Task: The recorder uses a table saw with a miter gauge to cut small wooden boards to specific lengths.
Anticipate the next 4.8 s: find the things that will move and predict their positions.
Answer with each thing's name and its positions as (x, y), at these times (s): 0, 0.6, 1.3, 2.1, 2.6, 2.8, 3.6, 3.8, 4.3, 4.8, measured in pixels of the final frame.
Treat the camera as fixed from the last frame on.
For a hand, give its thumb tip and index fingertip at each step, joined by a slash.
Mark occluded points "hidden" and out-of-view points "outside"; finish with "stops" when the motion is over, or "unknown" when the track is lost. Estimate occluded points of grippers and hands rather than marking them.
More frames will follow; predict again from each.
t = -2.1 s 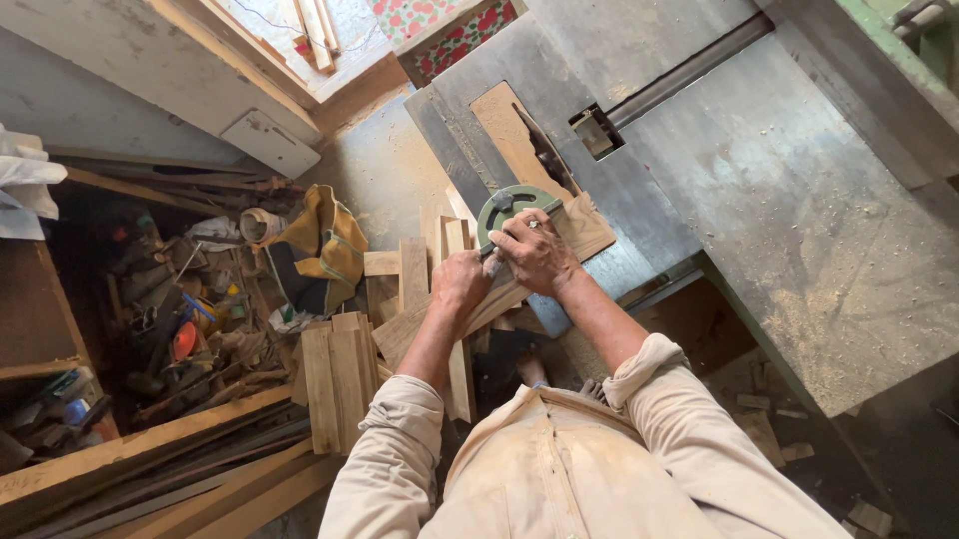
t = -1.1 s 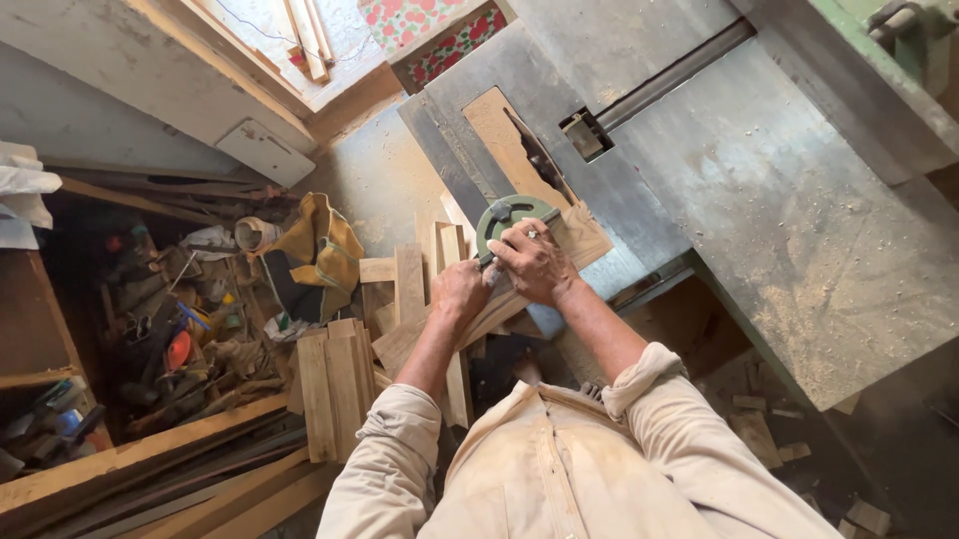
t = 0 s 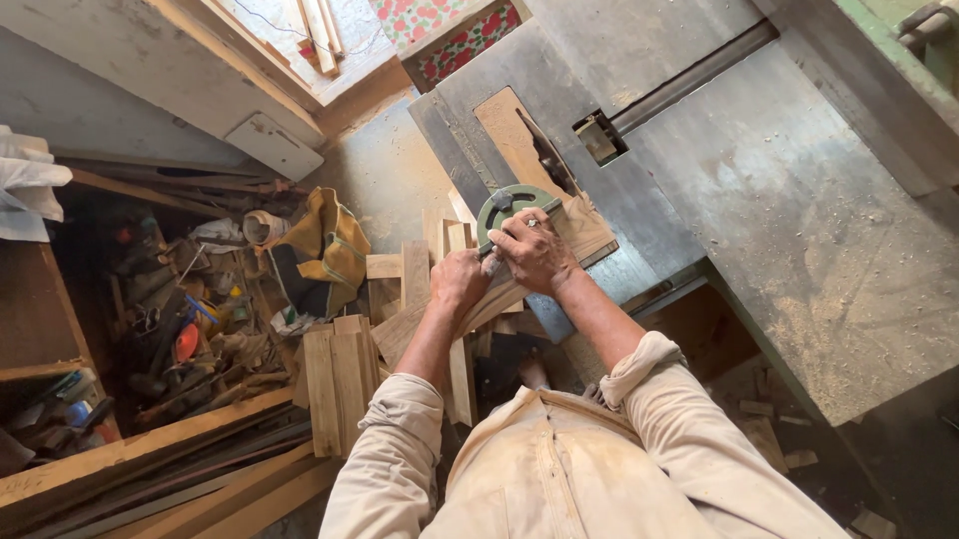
green miter gauge: (515, 211) (514, 207) (510, 202) (504, 191) (496, 177) (497, 173) (534, 237) stops
brown wooden board with dark grain: (490, 296) (489, 292) (486, 282) (480, 268) (472, 252) (472, 250) (500, 335) (473, 327) (523, 356) (507, 350)
left hand: (501, 254)/(479, 266) (499, 251)/(479, 261) (494, 246)/(474, 257) (488, 233)/(467, 247) (480, 216)/(463, 229) (481, 214)/(464, 226) (476, 330)/(484, 335) (451, 341)/(468, 356) (498, 364)/(510, 352) (488, 373)/(490, 357)
right hand: (499, 250)/(490, 233) (497, 245)/(489, 229) (495, 239)/(486, 222) (487, 225)/(478, 210) (481, 210)/(472, 195) (480, 207)/(472, 192) (656, 362)/(652, 355) (647, 382)/(649, 362) (586, 388)/(577, 363) (656, 346)/(649, 330)

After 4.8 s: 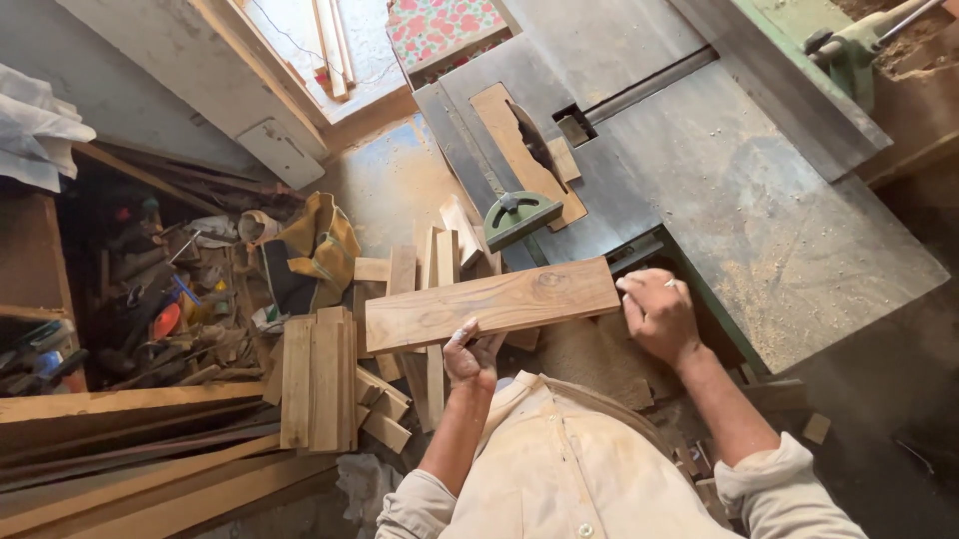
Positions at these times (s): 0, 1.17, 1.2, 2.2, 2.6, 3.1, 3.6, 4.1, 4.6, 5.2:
green miter gauge: (520, 216) (520, 216) (520, 216) (519, 204) (514, 203) (513, 199) (511, 193) (510, 191) stops
brown wooden board with dark grain: (491, 305) (508, 270) (509, 269) (508, 252) (504, 250) (501, 248) (499, 242) (500, 240) stops
left hand: (473, 323)/(475, 313) (484, 294)/(497, 291) (484, 294)/(499, 291) (506, 231)/(481, 239) (503, 229)/(476, 242) (501, 224)/(475, 237) (498, 219)/(475, 232) (497, 217)/(473, 230) (499, 213)/(473, 227) (498, 208)/(471, 220)
right hand: (628, 295)/(622, 280) (540, 280)/(530, 262) (532, 271)/(523, 252) (510, 224)/(507, 202) (508, 222)/(500, 202) (507, 216)/(498, 199) (508, 210)/(500, 194) (506, 206)/(499, 190) (507, 203)/(498, 187) (505, 197)/(498, 182)

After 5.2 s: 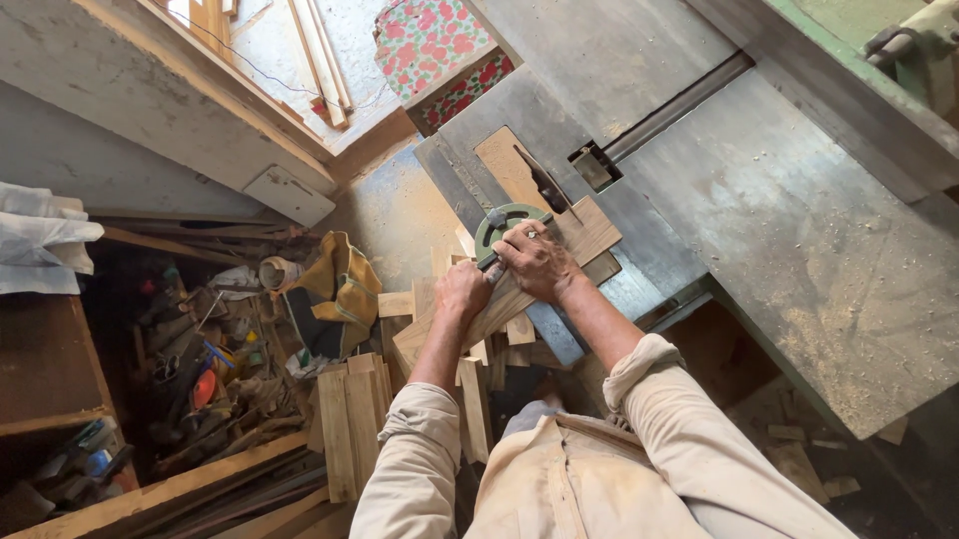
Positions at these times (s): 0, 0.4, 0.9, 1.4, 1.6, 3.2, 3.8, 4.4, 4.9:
green miter gauge: (511, 231) (507, 225) (504, 220) (501, 215) (499, 215) (529, 265) stops
brown wooden board with dark grain: (503, 293) (501, 288) (499, 284) (493, 284) (490, 285) (821, 56) (655, 291) (568, 413) (454, 306)
light wooden board: (364, 422) (364, 422) (364, 422) (364, 422) (364, 422) (364, 422) (364, 422) (364, 422) (385, 430)
left hand: (501, 264)/(475, 277) (498, 261)/(472, 273) (496, 255)/(470, 268) (493, 250)/(467, 264) (492, 247)/(466, 263) (565, 486)/(554, 489) outside (427, 489)/(420, 494) (400, 459)/(362, 464)
right hand: (505, 259)/(494, 246) (505, 255)/(491, 242) (502, 250)/(489, 236) (499, 244)/(484, 229) (495, 241)/(483, 229) outside/(948, 97) unknown

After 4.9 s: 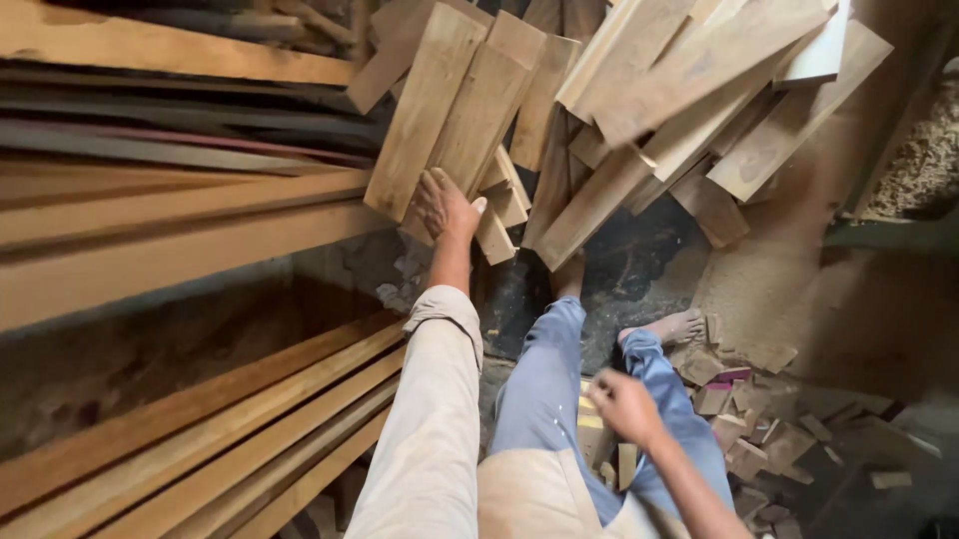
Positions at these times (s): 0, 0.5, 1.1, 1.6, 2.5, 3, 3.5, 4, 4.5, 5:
light wooden board: (472, 132) (464, 127) (531, 229) (858, 345) (921, 253) (907, 240) (903, 229) (906, 223) (914, 213) (920, 203)
left hand: (483, 200)/(431, 166) (466, 186)/(421, 153) (567, 309)/(562, 274) (848, 463)/outside outside outside outside outside outside outside
right hand: (590, 387)/(598, 386) (698, 409)/(698, 412) (676, 425)/(677, 420) outside outside outside outside outside outside outside

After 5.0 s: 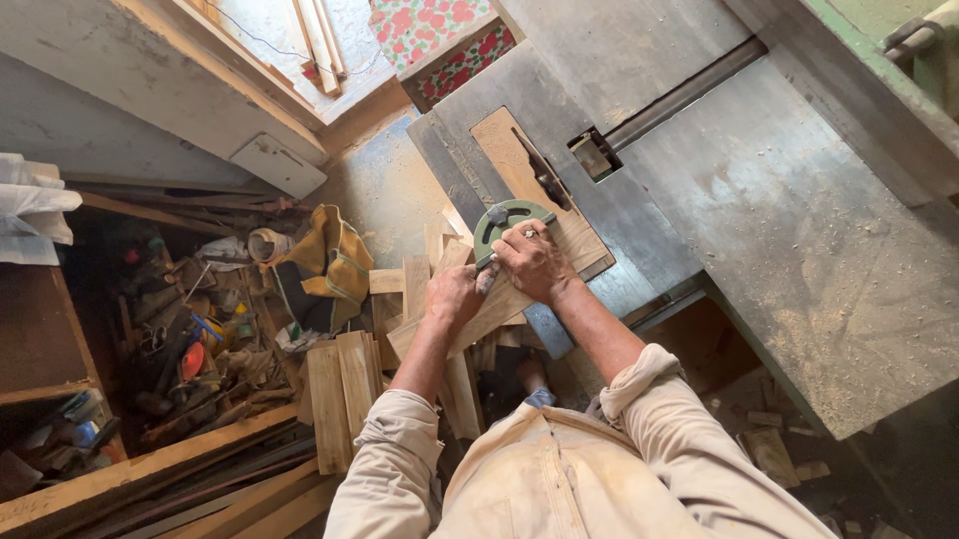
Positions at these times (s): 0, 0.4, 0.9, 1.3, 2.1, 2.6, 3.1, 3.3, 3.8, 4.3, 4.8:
green miter gauge: (511, 226) (510, 222) (506, 216) (504, 212) (496, 200) (493, 194) (525, 263) (548, 319) (557, 371) stops
light wooden board: (496, 296) (494, 293) (492, 287) (488, 280) (482, 269) (479, 263) (508, 331) (537, 372) (536, 388) (567, 390) (532, 359)
left hand: (496, 266)/(480, 281) (493, 263)/(476, 280) (488, 260)/(475, 270) (486, 254)/(473, 266) (481, 241)/(466, 255) (477, 235)/(463, 250) (516, 295)/(498, 310) (543, 341)/(520, 354) (522, 426)/(534, 411) (503, 399)/(510, 381) (470, 392)/(488, 374)
right hand: (500, 259)/(496, 246) (499, 255)/(495, 241) (498, 248)/(490, 236) (494, 241)/(488, 232) (489, 230)/(482, 220) (484, 225)/(481, 214) (516, 290)/(512, 276) (552, 340)/(545, 323) (602, 459)/(608, 404) (614, 402)/(597, 379) (516, 382)/(504, 355)

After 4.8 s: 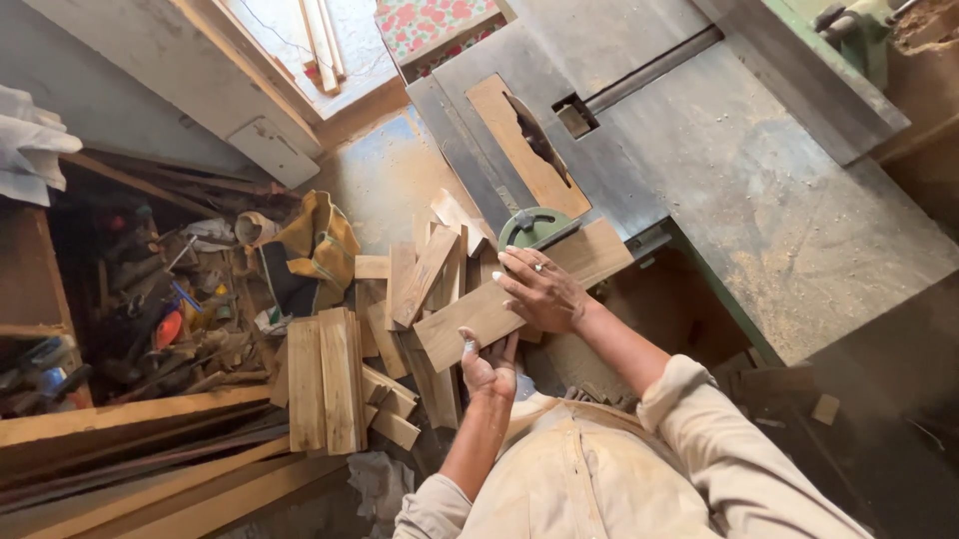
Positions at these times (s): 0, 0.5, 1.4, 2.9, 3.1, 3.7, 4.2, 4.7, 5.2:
green miter gauge: (535, 229) (519, 168) (522, 180) (527, 165) (525, 166) (526, 162) (528, 160) (529, 171) (524, 167)
light wooden board: (523, 293) (505, 248) (505, 265) (501, 249) stops
left hand: (460, 330)/(477, 319) (444, 291)/(464, 284) (444, 309)/(465, 303) (491, 231)/(483, 238) (491, 229)/(482, 236) (489, 228)/(482, 230) (490, 226)/(480, 231) (491, 235)/(481, 241) (485, 229)/(476, 231)
right hand: (508, 302)/(499, 274) (487, 250)/(479, 218) (496, 257)/(486, 227) (495, 226)/(486, 208) (494, 226)/(484, 208) (492, 220)/(484, 203) (493, 218)/(486, 202) (494, 229)/(486, 212) (491, 222)/(481, 206)

